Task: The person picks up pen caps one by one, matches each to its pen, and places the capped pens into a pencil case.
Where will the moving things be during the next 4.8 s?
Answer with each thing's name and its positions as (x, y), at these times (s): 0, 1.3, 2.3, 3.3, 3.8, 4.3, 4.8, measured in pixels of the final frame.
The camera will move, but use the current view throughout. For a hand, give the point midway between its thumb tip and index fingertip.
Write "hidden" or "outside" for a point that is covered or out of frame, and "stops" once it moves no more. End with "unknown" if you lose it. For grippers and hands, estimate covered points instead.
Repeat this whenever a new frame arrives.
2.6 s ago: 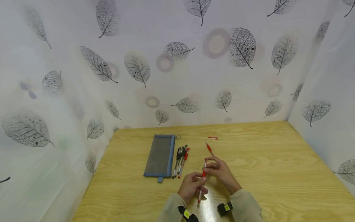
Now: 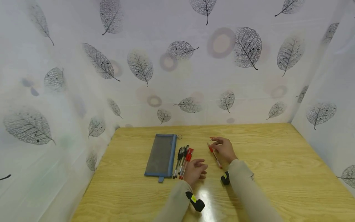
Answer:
red gel pen: (215, 156) (215, 156) (212, 157) (211, 158) (211, 160) (208, 161) (205, 168)
red and clear pen cap: (214, 138) (215, 139) (218, 142) (220, 141) (223, 140) (224, 141) (219, 148)
left hand: (206, 163) (212, 155) (214, 159) (213, 160) (214, 161) (211, 161) (208, 166)
right hand: (211, 143) (217, 140) (220, 145) (222, 143) (224, 143) (225, 143) (221, 148)

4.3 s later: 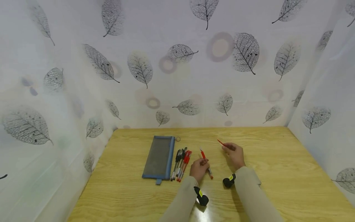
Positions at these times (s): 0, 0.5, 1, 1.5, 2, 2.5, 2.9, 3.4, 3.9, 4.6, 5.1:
red gel pen: (206, 163) (203, 169) (201, 182) (201, 185) (200, 186) (199, 188) (199, 190) (197, 183) (193, 173) (190, 163) (189, 163)
red and clear pen cap: (222, 144) (217, 150) (209, 156) (206, 164) (205, 169) (201, 170) (201, 172) (199, 167) (196, 159) (193, 153) (193, 154)
left hand: (209, 163) (206, 168) (205, 181) (205, 187) (204, 189) (203, 191) (204, 192) (201, 184) (194, 176) (190, 171) (191, 172)
right hand: (223, 146) (219, 151) (213, 157) (210, 162) (207, 165) (202, 166) (201, 169) (199, 166) (195, 160) (193, 154) (193, 154)

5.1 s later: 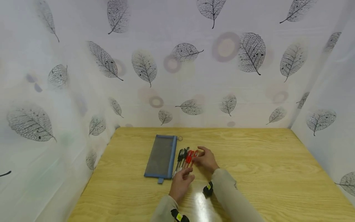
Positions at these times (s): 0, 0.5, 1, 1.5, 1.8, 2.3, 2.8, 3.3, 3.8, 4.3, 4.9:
left hand: (194, 173) (187, 167) (173, 155) (170, 155) (168, 155) (168, 154) (165, 150) stops
right hand: (195, 154) (198, 155) (202, 159) (202, 160) (202, 160) (202, 160) (200, 159) (199, 159) (197, 158) (196, 158) (195, 161)

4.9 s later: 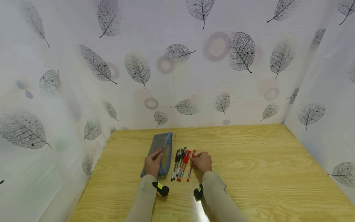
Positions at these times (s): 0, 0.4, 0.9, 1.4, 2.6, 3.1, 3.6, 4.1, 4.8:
red gel pen: (191, 166) (193, 165) (192, 165) (193, 164) (181, 159) (173, 157) (165, 155) (152, 152) (152, 152)
red and clear pen cap: (194, 154) (194, 152) (194, 152) (196, 151) (185, 145) (176, 143) (169, 143) hidden hidden
right hand: (192, 160) (192, 158) (193, 157) (194, 156) (183, 150) (174, 147) (168, 148) (174, 147) (186, 151)

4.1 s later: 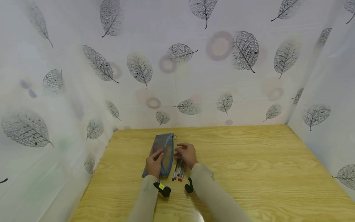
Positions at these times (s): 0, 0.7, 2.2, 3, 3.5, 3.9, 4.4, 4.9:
red gel pen: (183, 171) (186, 167) (190, 167) (191, 168) (192, 170) (193, 170) (194, 168) (194, 167)
right hand: (176, 147) (187, 151) (191, 157) (192, 158) (193, 160) (193, 160) (194, 158) (194, 157)

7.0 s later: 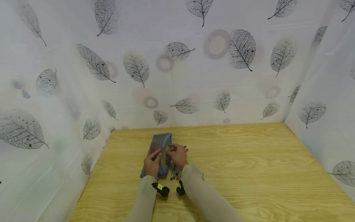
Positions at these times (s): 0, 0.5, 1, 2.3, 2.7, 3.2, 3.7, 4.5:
red gel pen: (179, 174) (179, 174) (179, 174) (188, 164) stops
right hand: (167, 148) (173, 149) (183, 153) (190, 155) stops

